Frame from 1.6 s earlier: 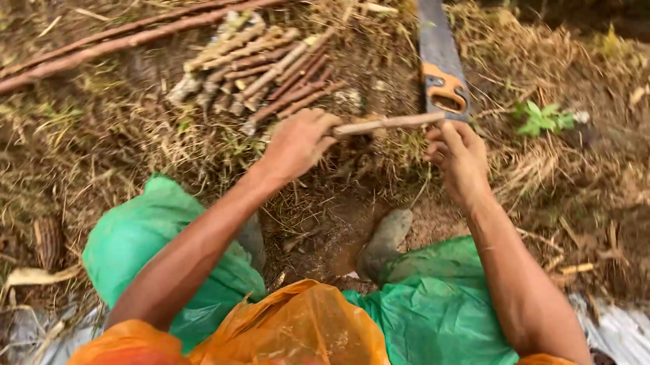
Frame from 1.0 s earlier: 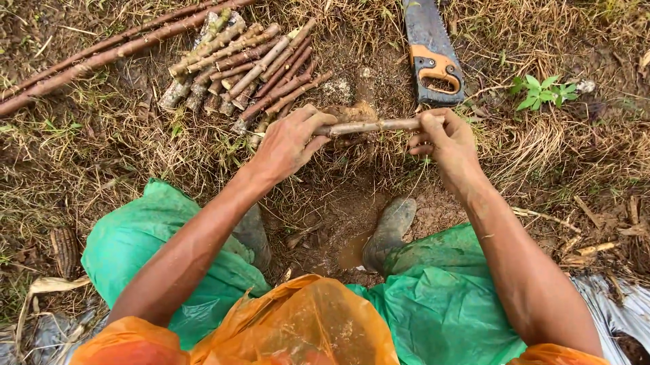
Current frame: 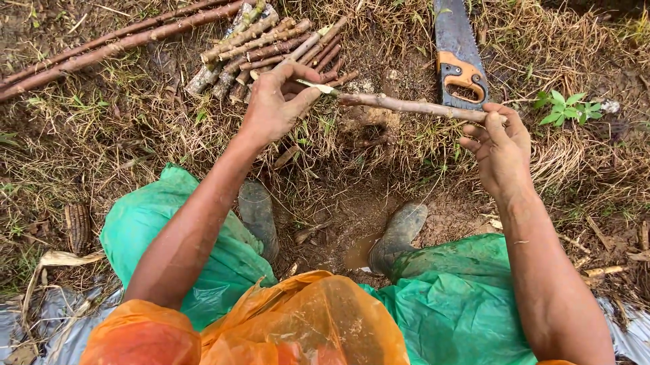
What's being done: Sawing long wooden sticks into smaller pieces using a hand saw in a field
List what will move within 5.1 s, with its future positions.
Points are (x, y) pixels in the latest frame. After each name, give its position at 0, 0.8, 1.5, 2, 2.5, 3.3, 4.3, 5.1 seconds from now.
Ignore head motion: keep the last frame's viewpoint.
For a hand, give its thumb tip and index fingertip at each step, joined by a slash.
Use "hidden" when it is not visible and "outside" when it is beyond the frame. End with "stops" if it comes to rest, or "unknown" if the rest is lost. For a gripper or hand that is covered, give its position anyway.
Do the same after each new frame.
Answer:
pale knobby stick: (408, 105) (408, 106) (407, 110) (412, 112) (413, 112) (412, 114) (425, 135) (398, 166)
short brown stick: (337, 82) (337, 82) (337, 82) (337, 82) (337, 82) (337, 82) (328, 86) (372, 122)
left hand: (318, 93)/(317, 83) (313, 89)/(312, 74) (313, 92)/(313, 92) (312, 90)/(312, 89) (313, 89)/(313, 87) (314, 94)/(314, 92) (300, 108)/(298, 100) (380, 79)/(381, 67)
right hand: (489, 116)/(485, 108) (484, 118)/(478, 110) (481, 118)/(477, 111) (490, 114)/(491, 107) (491, 114)/(492, 107) (492, 114)/(492, 107) (494, 107)/(484, 106) (428, 113)/(428, 109)

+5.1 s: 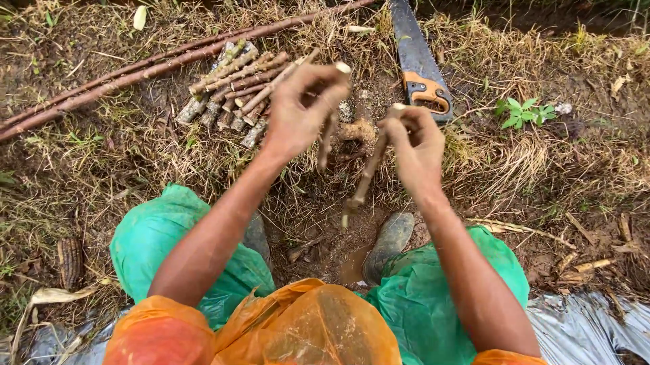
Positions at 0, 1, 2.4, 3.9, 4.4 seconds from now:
pale knobby stick: (371, 167) (362, 168) (352, 178) (395, 131) (377, 130)
short brown stick: (331, 120) (352, 156) (350, 163) (420, 111) (397, 115)
left hand: (343, 91)/(342, 81) (364, 133)/(367, 119) (365, 145)/(363, 141) (347, 149)/(342, 136) (332, 144)/(329, 133)
right hand: (390, 119)/(390, 115) (374, 129)/(373, 125) (369, 144)/(367, 143) (471, 109)/(466, 110) (448, 112)/(444, 117)

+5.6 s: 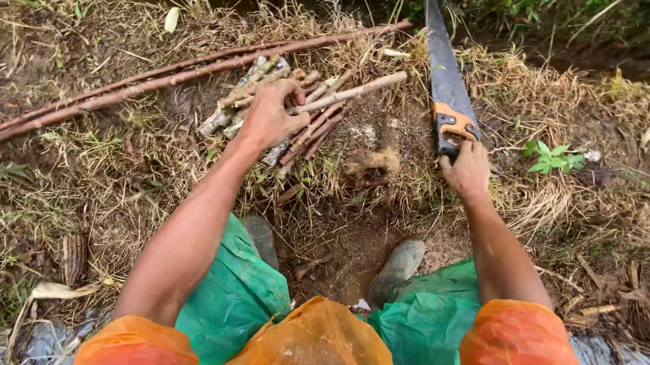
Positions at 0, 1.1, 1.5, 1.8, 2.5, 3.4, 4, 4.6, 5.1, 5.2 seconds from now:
hand saw with orange handle: (449, 86) (568, 156) (469, 187) (435, 191) (415, 183) (411, 187) (415, 187) (412, 188) (405, 187) (406, 188)
pale knobby stick: (340, 96) (403, 149) (418, 157) (410, 157) (418, 149) (425, 147) (423, 143) stops
left hand: (306, 117)/(294, 105) (379, 158)/(376, 144) (398, 161)/(397, 155) (390, 161)/(389, 151) (387, 149)/(390, 143) (397, 139)/(388, 136) (399, 138)/(379, 145) (396, 138)/(378, 145) (395, 133)/(379, 143) (391, 129)/(378, 145)
right hand: (444, 159)/(462, 148) (552, 217)/(550, 229) (451, 263)/(451, 266) (424, 257)/(425, 267) (403, 254)/(414, 256) (394, 250)/(394, 254) (402, 252)/(404, 268) (401, 254)/(405, 267) (393, 257)/(402, 260) (395, 258)/(400, 265)

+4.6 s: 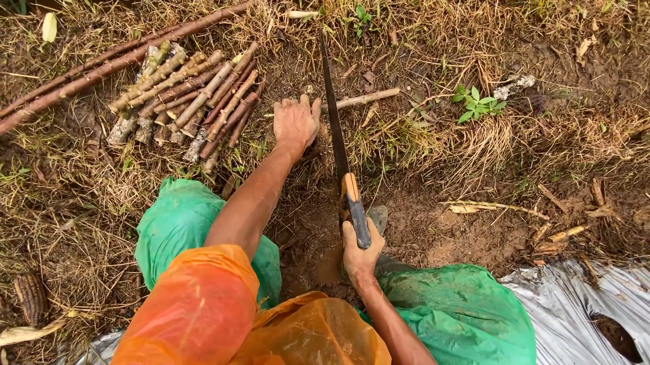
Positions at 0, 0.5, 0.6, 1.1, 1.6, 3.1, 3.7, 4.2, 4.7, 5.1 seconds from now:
hand saw with orange handle: (339, 152) (339, 153) (339, 153) (338, 155) (332, 131) (334, 128) (341, 151) (336, 129) (334, 126) (334, 137)
left hand: (319, 103)/(307, 115) (315, 98)/(306, 113) (311, 94)/(306, 114) (304, 100)/(306, 115) (306, 101)/(305, 116) (319, 103)/(313, 116) (314, 94)/(306, 102) (318, 101)/(313, 118) (311, 93)/(308, 109) (311, 94)/(311, 111)
right hand: (343, 221)/(351, 234) (342, 226)/(355, 227) (343, 226)/(352, 233) (343, 231)/(361, 228) (347, 196)/(343, 206) (351, 191)/(350, 204) (355, 220)/(358, 233) (350, 192)/(351, 208) (343, 193)/(343, 205) (350, 208)/(349, 217)

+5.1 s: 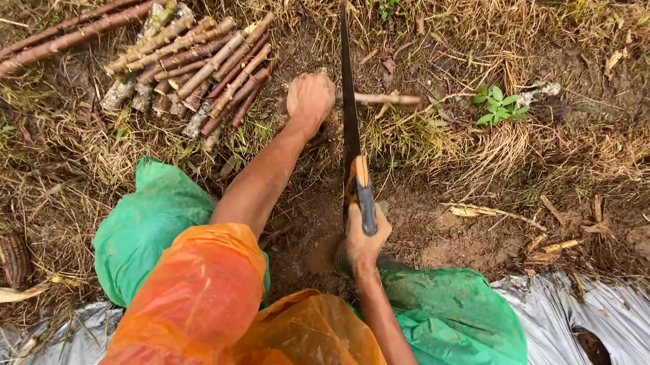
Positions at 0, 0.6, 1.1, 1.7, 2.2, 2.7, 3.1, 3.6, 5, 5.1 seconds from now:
hand saw with orange handle: (351, 132) (353, 148) (355, 124) (356, 123) (352, 110) (420, 93) (458, 48) (450, 56) stops
pale knobby stick: (366, 98) (365, 91) (371, 111) (370, 99) (370, 92) (375, 105) (375, 105) (372, 65) (218, 94) (191, 89)
short offcut with green tip: hidden hidden hidden hidden hidden hidden hidden (333, 101) (90, 71) (111, 73)
left hand: (326, 80)/(323, 98) (323, 81)/(319, 94) (326, 88)/(323, 103) (327, 78)/(324, 95) (325, 84)/(326, 93) (327, 86)/(325, 91) (330, 88)/(327, 94) (349, 126)/(331, 99) (89, 91)/(92, 86) (107, 78)/(109, 71)
right hand: (357, 207)/(354, 215) (352, 224)/(356, 238) (359, 195)/(358, 208) (359, 194)/(360, 209) (357, 173)/(355, 183) (418, 163)/(408, 177) (433, 104)/(451, 99) (376, 81)/(383, 86) (256, 72)/(269, 70) (254, 93)/(264, 86)

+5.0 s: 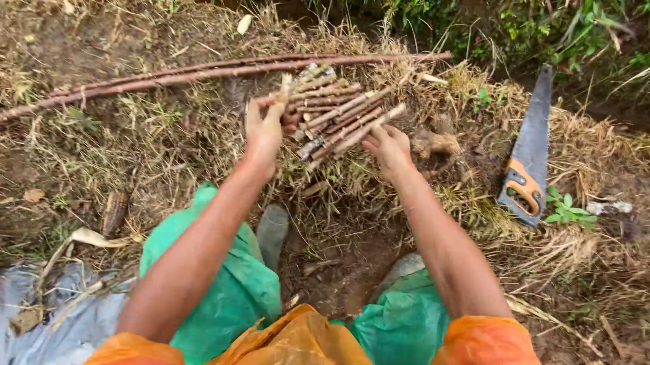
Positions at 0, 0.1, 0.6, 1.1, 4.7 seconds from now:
short offcut with green tip: (283, 93) (291, 98) (335, 114) (348, 130) hidden
long thin reddish stick: (198, 68) (198, 68) (198, 68) (198, 68) outside
left hand: (278, 105)/(277, 102) (289, 100)/(289, 96) (334, 116)/(332, 107) (346, 143)/(342, 127) outside
right hand: (375, 122)/(380, 124) (366, 137)/(371, 135) (359, 146)/(359, 144) (363, 151)/(359, 155) (390, 179)/(395, 182)

